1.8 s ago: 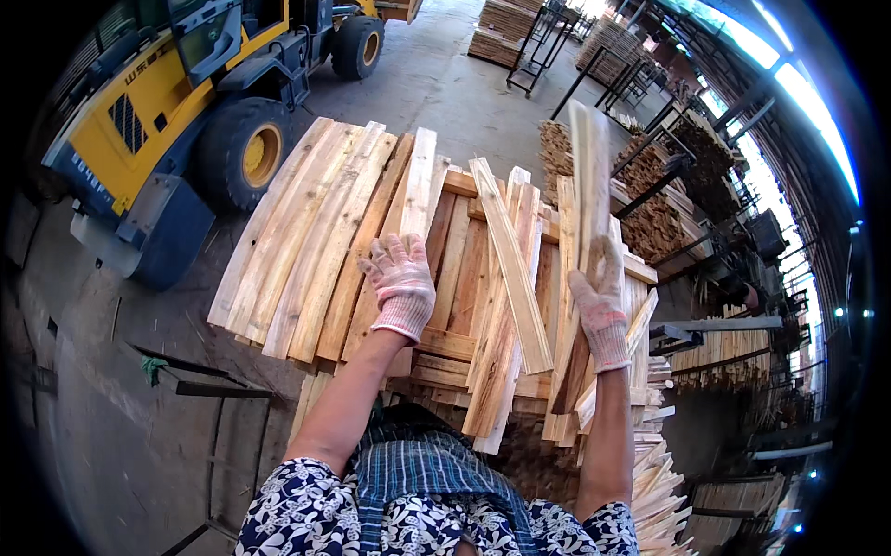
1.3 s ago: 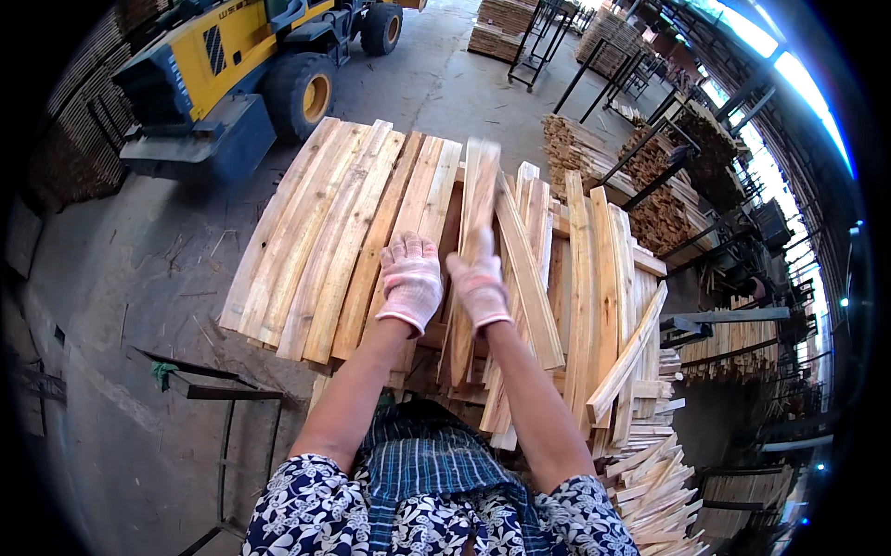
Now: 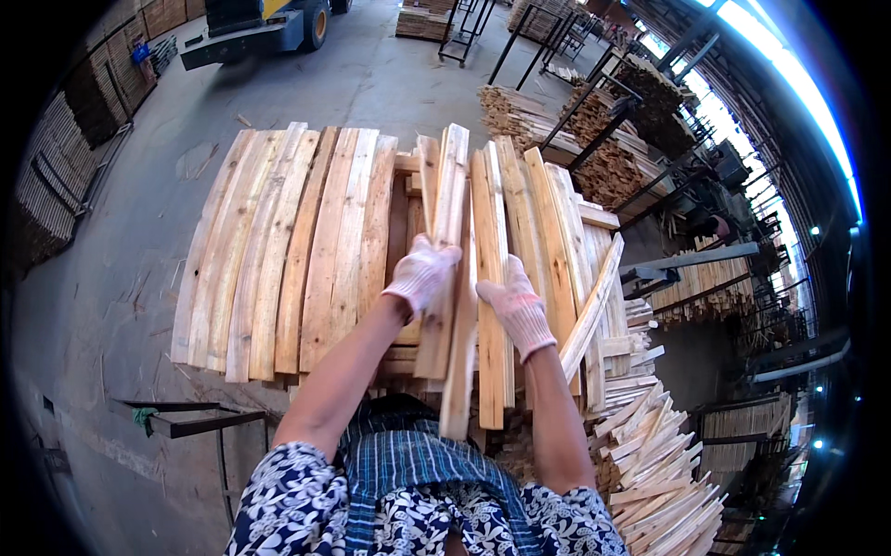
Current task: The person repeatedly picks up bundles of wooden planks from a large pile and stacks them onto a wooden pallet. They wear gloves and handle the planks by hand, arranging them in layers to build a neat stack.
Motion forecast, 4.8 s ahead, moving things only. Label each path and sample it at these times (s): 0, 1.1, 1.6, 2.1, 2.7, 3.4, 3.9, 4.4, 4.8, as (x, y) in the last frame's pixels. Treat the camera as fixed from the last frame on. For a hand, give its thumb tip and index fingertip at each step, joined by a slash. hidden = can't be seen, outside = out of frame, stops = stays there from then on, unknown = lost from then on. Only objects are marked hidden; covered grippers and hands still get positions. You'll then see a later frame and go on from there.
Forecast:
pale wooden plank: (445, 250) (316, 244) (346, 247) (206, 241) hidden hidden hidden hidden hidden
pair of narrow pale planks: (491, 278) (471, 261) (445, 250) (476, 268) hidden hidden hidden hidden hidden
bundle of pale wooden planks: hidden hidden hidden hidden hidden (662, 362) (634, 356) (626, 355) (623, 353)
left hand: (459, 247)/(438, 248) (321, 262)/(317, 232) (349, 247)/(342, 225) (246, 235)/(233, 213) (217, 232)/(196, 213) (663, 343)/(658, 335) (599, 354)/(595, 329) (604, 343)/(600, 322) (604, 344)/(602, 322)
right hand: (481, 289)/(511, 258) (448, 250)/(477, 219) (438, 243)/(452, 220) (460, 271)/(482, 240) (480, 308)/(495, 255) (577, 397)/(577, 396) (598, 366)/(604, 381) (600, 360)/(594, 376) (593, 358)/(595, 373)

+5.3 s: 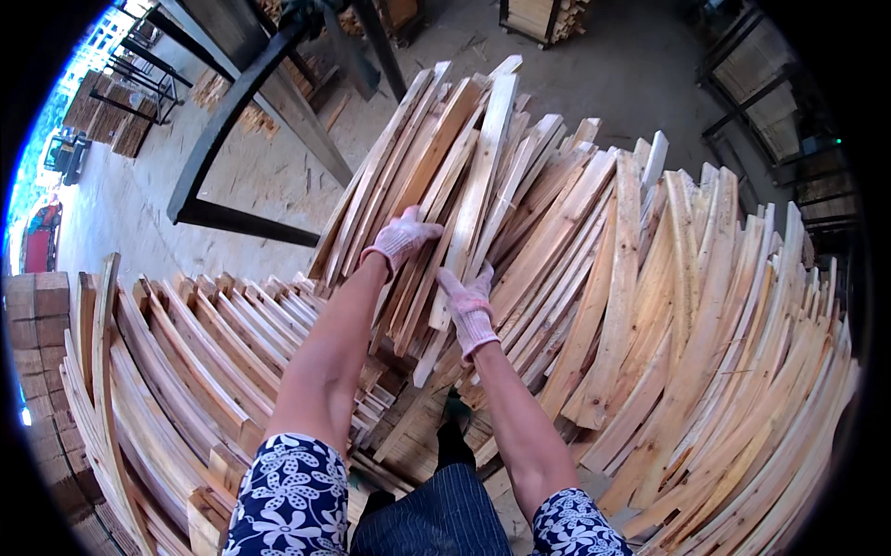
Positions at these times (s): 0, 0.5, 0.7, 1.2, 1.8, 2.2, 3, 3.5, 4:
bundle of pale wooden planks: (457, 229) (486, 288) (524, 327) hidden hidden hidden outside outside outside
pair of whitish wooden planks: hidden hidden hidden hidden hidden hidden (119, 544) (149, 523) (154, 528)
left hand: (430, 229)/(399, 208) (512, 252)/(496, 248) (580, 286)/(548, 265) unknown
right hand: (428, 272)/(470, 260) (496, 306)/(499, 286) (546, 346)/(546, 317) unknown

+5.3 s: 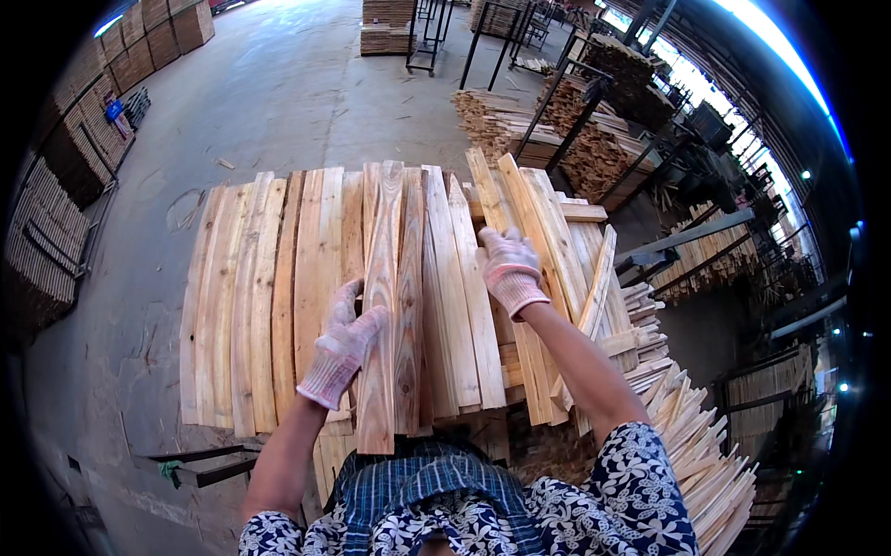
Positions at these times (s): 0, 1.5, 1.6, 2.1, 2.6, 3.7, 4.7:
bundle of pale wooden planks: (390, 303) (480, 287) stops
pair of long yellowish planks: (543, 250) (586, 293) (588, 291) (619, 301) (665, 306) (563, 270) (434, 282)
long golden wooden plank: (512, 285) (543, 287) (543, 287) (543, 287) (539, 289) (533, 286) (290, 331)
left hand: (383, 309)/(368, 282) (492, 295)/(488, 255) (494, 297)/(489, 257) (522, 297)/(518, 279) (551, 291)/(525, 255) (556, 292)/(517, 254) (311, 343)/(279, 316)
right hand: (481, 265)/(488, 237) (595, 289)/(585, 261) (594, 283)/(583, 261) (633, 270)/(616, 269) (683, 257)/(660, 243) (540, 230)/(548, 191) (419, 281)/(421, 243)

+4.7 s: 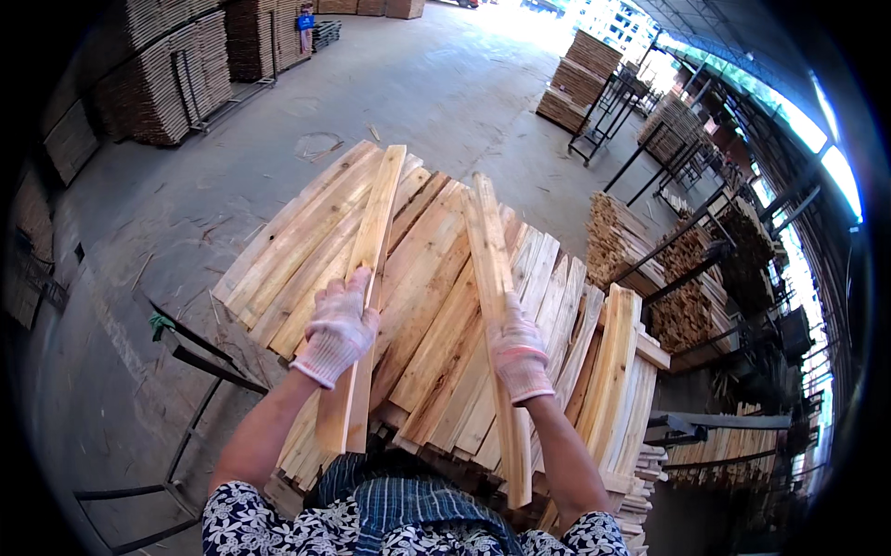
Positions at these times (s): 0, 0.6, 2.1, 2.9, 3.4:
pair of long yellowish planks: (501, 334) (512, 318) (485, 157) (450, 170) (446, 188)
long golden wooden plank: (359, 292) (339, 302) (307, 404) (296, 397) (295, 390)
left hand: (369, 314)/(358, 275) (373, 235)/(362, 214) (358, 431)/(365, 420) (366, 434)/(368, 422) (357, 426)/(343, 404)
right hand: (489, 325)/(510, 295) (491, 306)/(505, 268) (476, 169)/(478, 143) (449, 189)/(452, 160) (448, 201)/(445, 172)

